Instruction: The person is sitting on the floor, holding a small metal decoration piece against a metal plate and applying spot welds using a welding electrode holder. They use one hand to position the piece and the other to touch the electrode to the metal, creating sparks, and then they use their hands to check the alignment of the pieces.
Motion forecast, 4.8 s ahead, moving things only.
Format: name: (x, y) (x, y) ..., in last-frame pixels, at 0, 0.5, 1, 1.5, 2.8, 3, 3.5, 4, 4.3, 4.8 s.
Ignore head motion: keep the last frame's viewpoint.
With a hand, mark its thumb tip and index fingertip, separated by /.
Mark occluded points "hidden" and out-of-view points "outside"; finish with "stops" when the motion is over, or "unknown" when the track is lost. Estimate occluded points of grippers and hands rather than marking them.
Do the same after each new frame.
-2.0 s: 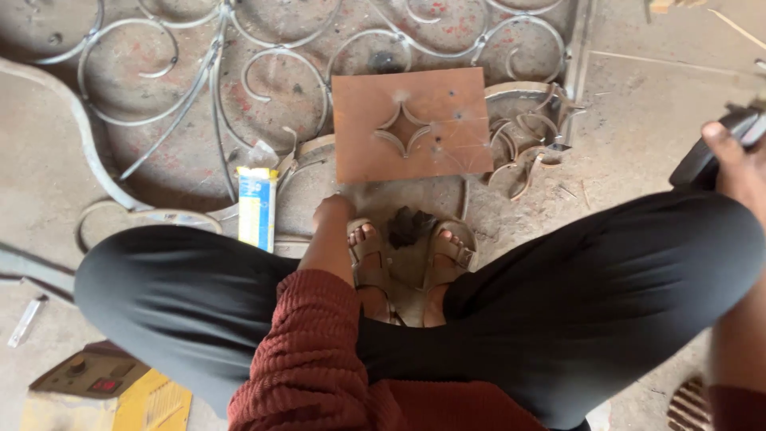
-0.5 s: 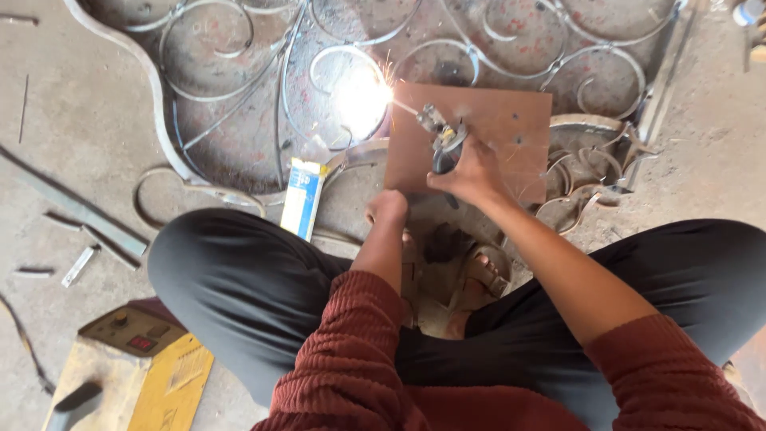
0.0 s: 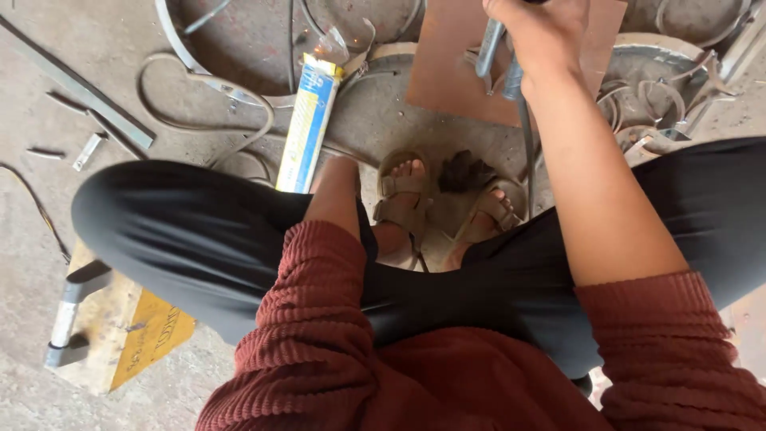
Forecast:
welding electrode holder with rod: (505, 48) (538, 82) (587, 127) (578, 103) (558, 123) (558, 124) (566, 114) (585, 114) (582, 127) (572, 167)
dark crumpled rag: (464, 171) (464, 171) (456, 193) (400, 105) (422, 115) (420, 113) (425, 120) (423, 114) stops
four-pointed star decoration of curved metal strips: (481, 66) (481, 66) (481, 66) (481, 66) (462, 108) (463, 104) (464, 108) (460, 108) (459, 107) (452, 102)
left hand: (351, 187)/(347, 187) (448, 207)/(451, 192) (455, 184)/(461, 172) (396, 89)/(381, 87) (420, 108)/(416, 96) (415, 107)/(416, 94) (418, 110)/(413, 100) (422, 105)/(417, 94) (422, 106)/(417, 94) (424, 113)/(412, 97)
right hand: (489, 3)/outside (506, 69)/(536, 41) (547, 165)/(596, 114) (541, 143)/(600, 95) (524, 159)/(583, 106) (525, 160)/(588, 103) (528, 146)/(587, 101) (542, 145)/(597, 104) (540, 162)/(588, 114) (538, 211)/(580, 122)

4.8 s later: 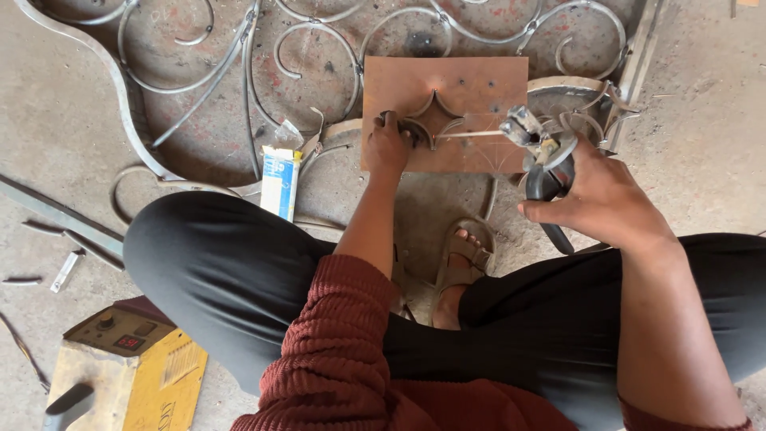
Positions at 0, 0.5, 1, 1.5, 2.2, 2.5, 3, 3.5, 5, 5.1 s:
welding electrode holder with rod: (548, 170) (539, 175) (535, 176) (539, 174) (535, 182) (552, 163) (536, 183) (515, 205) (619, 107) (620, 106)
dark crumpled rag: (408, 132) (398, 126) (397, 125) (399, 127) (432, 137) (433, 134) (434, 137) (434, 139) (381, 170) (381, 170)
left hand: (406, 134)/(394, 120) (395, 126)/(387, 118) (395, 124)/(387, 118) (397, 126)/(389, 117) (423, 133)/(431, 130) (423, 135)/(431, 130) (422, 131)/(431, 127) (421, 134)/(432, 129) (427, 148)/(422, 126) (439, 157)/(431, 125)
right hand: (522, 213)/(551, 130) (518, 217)/(556, 144) (511, 219)/(551, 147) (507, 215)/(551, 142) (515, 230)/(549, 166) (523, 204)/(549, 174) (513, 227)/(538, 150) (507, 251)/(522, 164) (569, 121)/(613, 79) (569, 122)/(612, 82)

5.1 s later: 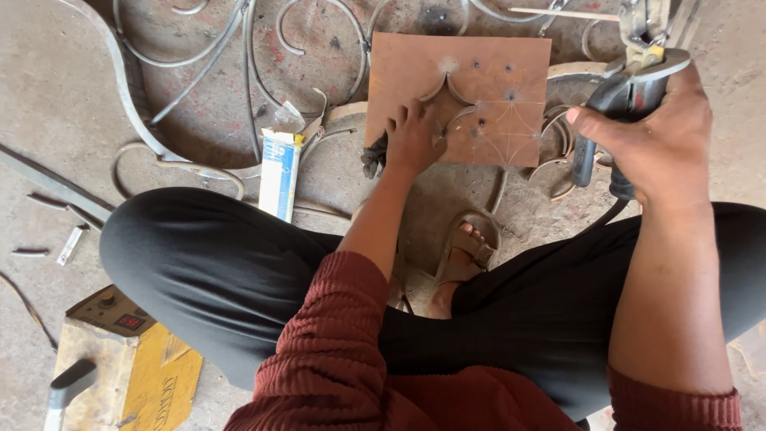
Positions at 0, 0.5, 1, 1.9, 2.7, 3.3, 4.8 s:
welding electrode holder with rod: (634, 93) (616, 103) (606, 102) (599, 102) (592, 103) stops
left hand: (441, 143)/(434, 109) (446, 146)/(439, 117) (444, 144)/(439, 123) (426, 122)/(431, 125) (426, 122)/(428, 126) (424, 123)/(425, 126) (387, 108)/(395, 90)
right hand: (576, 112)/(628, 66) (564, 124)/(609, 81) (556, 131)/(608, 92) (549, 136)/(602, 93) (545, 138)/(599, 97) (542, 144)/(597, 97) (540, 139)/(587, 96)

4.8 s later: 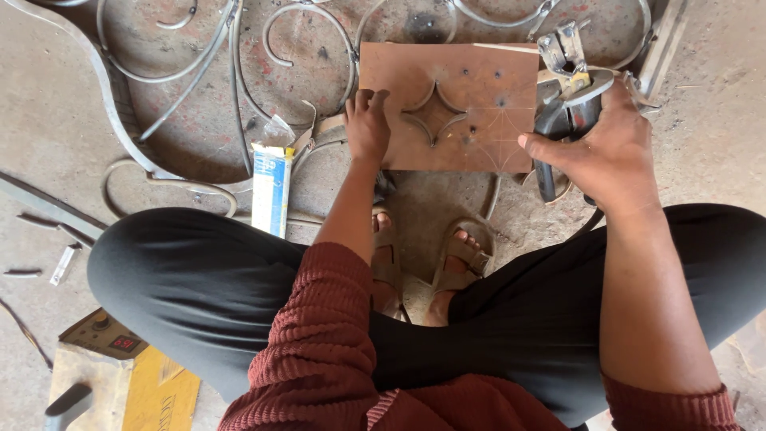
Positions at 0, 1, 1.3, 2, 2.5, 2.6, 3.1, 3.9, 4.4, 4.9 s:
welding electrode holder with rod: (572, 105) (565, 111) (565, 111) (561, 110) (556, 110) stops
left hand: (378, 111)/(386, 93) (397, 123)/(400, 114) (396, 128)/(399, 114) (400, 119)/(402, 113) (404, 124)/(403, 113) (403, 123)/(402, 114) (398, 116)/(402, 110) (398, 118)/(400, 113) (397, 117)/(402, 112) (402, 126)/(415, 112)
right hand: (527, 143)/(574, 99) (525, 148)/(571, 102) (525, 148)/(570, 109) (520, 151)/(568, 110) (515, 149)/(558, 102) (516, 149)/(559, 103) (511, 150)/(557, 106) stops

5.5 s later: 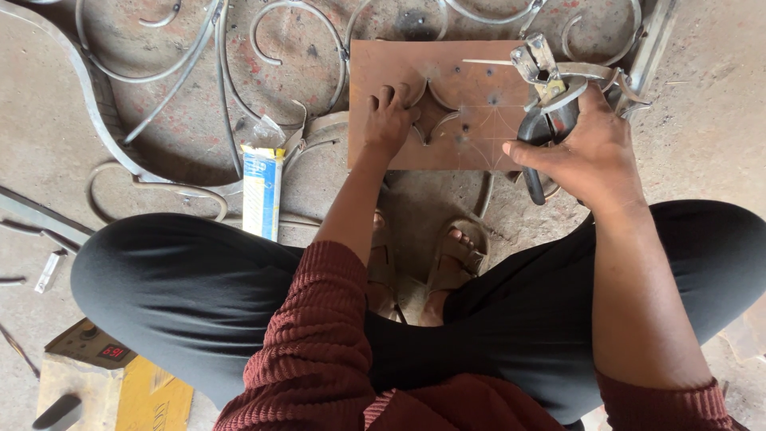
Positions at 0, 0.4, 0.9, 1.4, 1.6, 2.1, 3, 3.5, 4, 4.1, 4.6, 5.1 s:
left hand: (409, 119)/(413, 119) (406, 117)/(419, 105) (438, 131)/(433, 117) (437, 130)/(429, 129) (436, 128)/(429, 128) (438, 129)/(432, 127) (408, 129)/(418, 124) (412, 128)/(420, 128) (411, 126)/(420, 127) (413, 126)/(420, 127) (414, 121)/(421, 126) (400, 110)/(409, 105)
right hand: (510, 152)/(552, 110) (517, 146)/(568, 101) (519, 145)/(572, 100) (517, 151)/(564, 104) (515, 154)/(564, 109) (516, 154)/(565, 111) (514, 150)/(564, 101) (512, 152)/(560, 101) (512, 151)/(558, 104) (512, 151)/(558, 104) (513, 151)/(559, 104) (519, 141)/(567, 91)

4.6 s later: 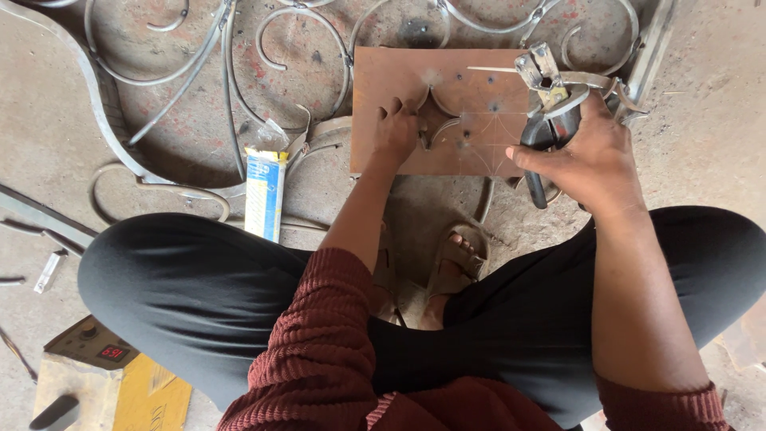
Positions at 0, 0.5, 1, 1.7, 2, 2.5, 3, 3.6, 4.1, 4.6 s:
left hand: (415, 127)/(421, 132) (402, 116)/(411, 111) (424, 159)/(400, 108) (434, 161)/(427, 113) (432, 155)/(429, 117) (416, 142)/(406, 106) (410, 138)/(428, 123) (413, 139)/(429, 130) (410, 137)/(432, 118) (379, 123)/(383, 101)
right hand: (513, 157)/(559, 112) (520, 147)/(566, 100) (523, 149)/(569, 100) (526, 151)/(574, 109) (521, 151)/(567, 103) (523, 149)/(568, 104) (523, 150)/(567, 104) (519, 151)/(563, 104) (520, 151)/(563, 102) (522, 144)/(572, 96)

